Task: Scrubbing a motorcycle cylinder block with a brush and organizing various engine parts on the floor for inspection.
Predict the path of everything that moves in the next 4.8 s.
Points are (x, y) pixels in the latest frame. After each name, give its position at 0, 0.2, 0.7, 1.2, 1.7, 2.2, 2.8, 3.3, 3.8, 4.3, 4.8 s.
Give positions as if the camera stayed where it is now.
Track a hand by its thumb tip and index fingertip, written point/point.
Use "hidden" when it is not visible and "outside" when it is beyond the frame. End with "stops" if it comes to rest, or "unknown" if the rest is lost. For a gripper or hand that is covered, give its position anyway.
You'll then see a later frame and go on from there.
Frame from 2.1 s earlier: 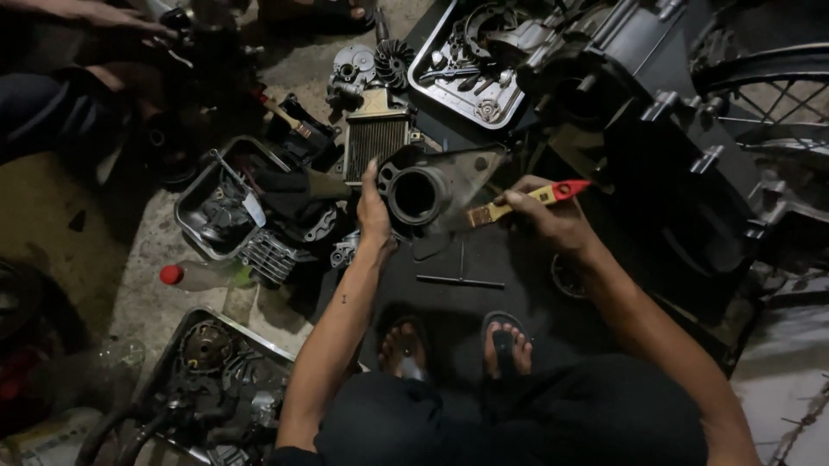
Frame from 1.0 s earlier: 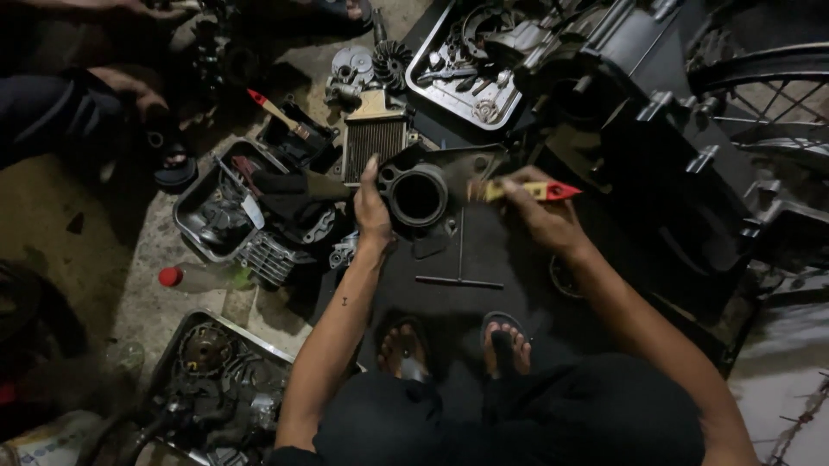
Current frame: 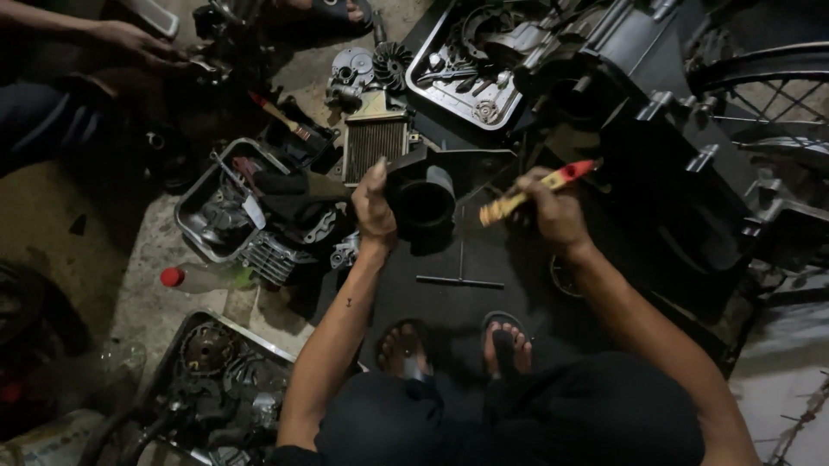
metal cylinder block: (431, 195) (431, 195) (435, 194) (433, 194) (436, 196) (435, 197) (433, 199) (447, 216) (449, 211) (448, 208) (445, 218)
wooden brush with red tip: (528, 195) (515, 201) (522, 186) (528, 189) (523, 194) (512, 204) (510, 216) (521, 192) (484, 223) (531, 192) (522, 194)
left hand: (375, 171)/(395, 161) (373, 169)/(389, 162) (373, 166)/(398, 170) (370, 160)/(384, 155) (378, 161)/(384, 156) (387, 164)/(390, 169) (387, 163)/(392, 167) (412, 170)/(416, 178) stops
right hand: (515, 181)/(515, 195) (506, 190)/(507, 202) (509, 183)/(506, 191) (510, 183)/(504, 181) (509, 188)/(504, 194) (500, 208)/(493, 203) (486, 216)/(483, 213) (505, 185)/(502, 179) (467, 222)/(459, 215) (516, 197)/(513, 192) (514, 190)/(509, 187)

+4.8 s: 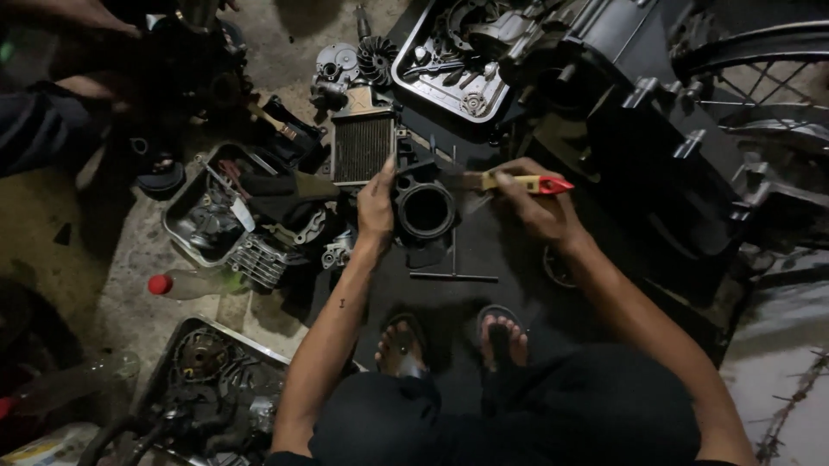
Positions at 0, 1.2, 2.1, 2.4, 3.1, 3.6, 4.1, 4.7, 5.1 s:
metal cylinder block: (431, 210) (434, 241) (437, 265) (469, 253) stops
wooden brush with red tip: (509, 183) (527, 175) (492, 221) (516, 210) (484, 130) (552, 178) (547, 170) (520, 153) (553, 171)
left hand: (395, 159)/(405, 167) (412, 195)/(405, 208) (407, 224)/(404, 231) (431, 218)/(418, 217) (490, 146)/(484, 136) (532, 199)/(546, 172) (521, 178)/(540, 168) (507, 173)/(535, 152) (527, 188)/(555, 171)
right hand: (501, 179)/(496, 176) (523, 178)/(530, 160) (501, 235)/(497, 211) (518, 224)/(514, 195) (493, 250)/(484, 213) (482, 263)/(501, 264) stops

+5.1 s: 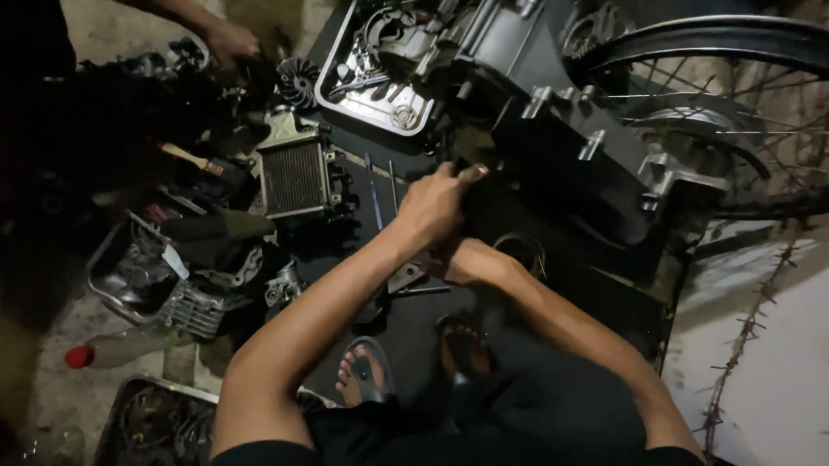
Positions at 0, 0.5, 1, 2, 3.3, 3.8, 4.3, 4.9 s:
wooden brush with red tip: (471, 175) (476, 185) (470, 175) (434, 155) (460, 189) (459, 165) (458, 179) (464, 173)
left hand: (450, 195)/(475, 175) (463, 208)/(484, 180) (460, 196)/(466, 183) (426, 190)/(436, 154) (421, 162)/(435, 159) (426, 174)/(420, 171) (431, 190)/(424, 181) (434, 197)/(426, 186)
right hand: (425, 270)/(439, 266) (425, 271)/(435, 262) (410, 269)/(428, 265) (434, 267)/(446, 257) (447, 194)/(448, 177) (437, 162)/(450, 153) (433, 182)/(452, 170) (439, 176)/(460, 167)

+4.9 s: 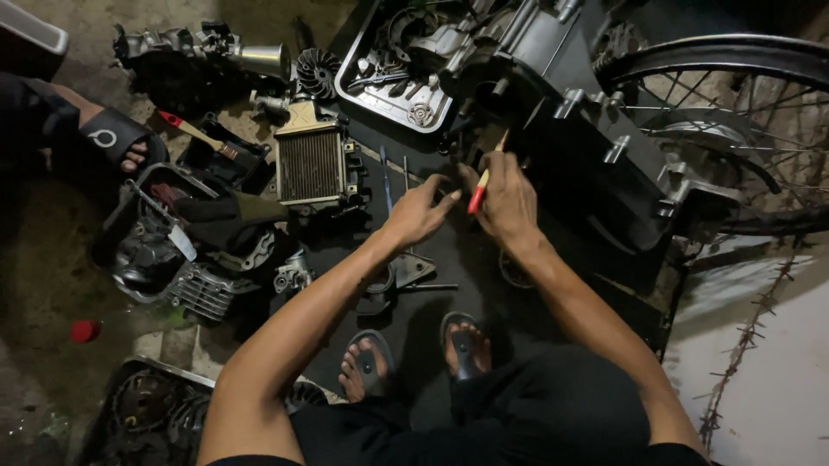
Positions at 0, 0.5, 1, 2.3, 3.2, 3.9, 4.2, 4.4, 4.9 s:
left hand: (456, 193)/(445, 183) (454, 203)/(445, 192) (451, 212)/(442, 201) (441, 229)/(435, 208) (435, 233)/(429, 215) (429, 233)/(424, 215) stops
right hand: (463, 173)/(485, 165) (458, 176)/(478, 169) (465, 164)/(485, 160) (467, 172)/(482, 169) (474, 159)/(491, 160) (477, 160)/(492, 162) (476, 164)/(489, 168) (478, 167)/(491, 170) (483, 179)/(489, 171)

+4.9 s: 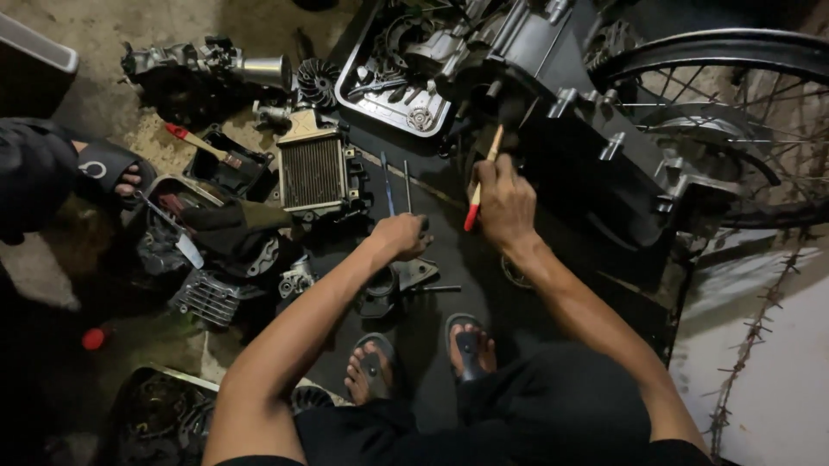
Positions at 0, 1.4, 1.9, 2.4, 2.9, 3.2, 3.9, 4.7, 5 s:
wooden brush with red tip: (484, 176) (473, 170) (466, 167) (472, 160) (477, 159) (475, 145) (457, 142) stops
left hand: (426, 239)/(419, 222) (419, 242)/(420, 226) (418, 238)/(416, 237) stops
right hand: (479, 180)/(483, 172) (453, 176)/(467, 167) (452, 173)/(460, 162) (449, 163)/(461, 156) (456, 151)/(468, 157) (451, 142)/(465, 143) (432, 145)/(450, 142) (443, 159)/(450, 143) (441, 150)/(453, 143)

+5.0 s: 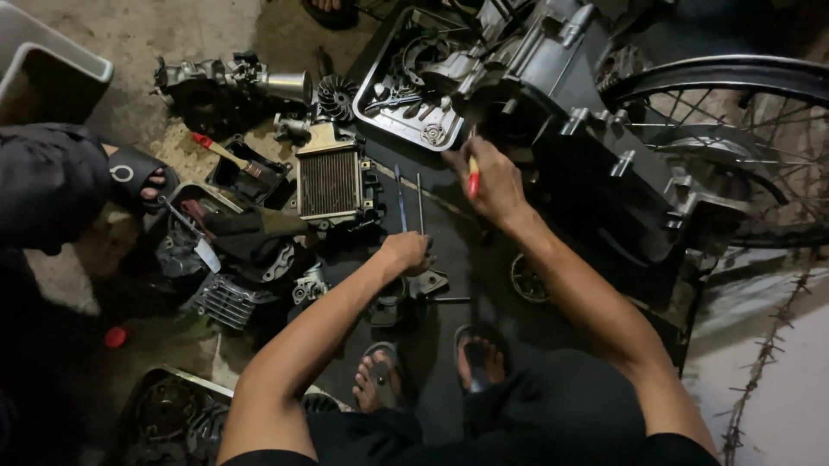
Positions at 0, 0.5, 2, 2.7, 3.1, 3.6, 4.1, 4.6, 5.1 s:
wooden brush with red tip: (473, 162) (569, 123) (496, 193) (488, 191) (493, 183) (500, 180) (493, 188) (501, 185) (459, 242)
left hand: (422, 252)/(424, 247) (424, 261)/(416, 250) (419, 255)/(418, 246) (417, 249)/(421, 242) (418, 250)/(427, 236) (420, 250)/(421, 243) (418, 249)/(420, 240) (418, 253)/(417, 246) (389, 239)/(386, 244)
right hand: (454, 165)/(466, 158) (551, 114)/(562, 93) (474, 187)/(498, 182) (472, 185)/(491, 178) (474, 176)/(493, 172) (480, 179)/(500, 171) (472, 180)/(488, 179) (482, 173)/(492, 173) (469, 260)/(453, 227)

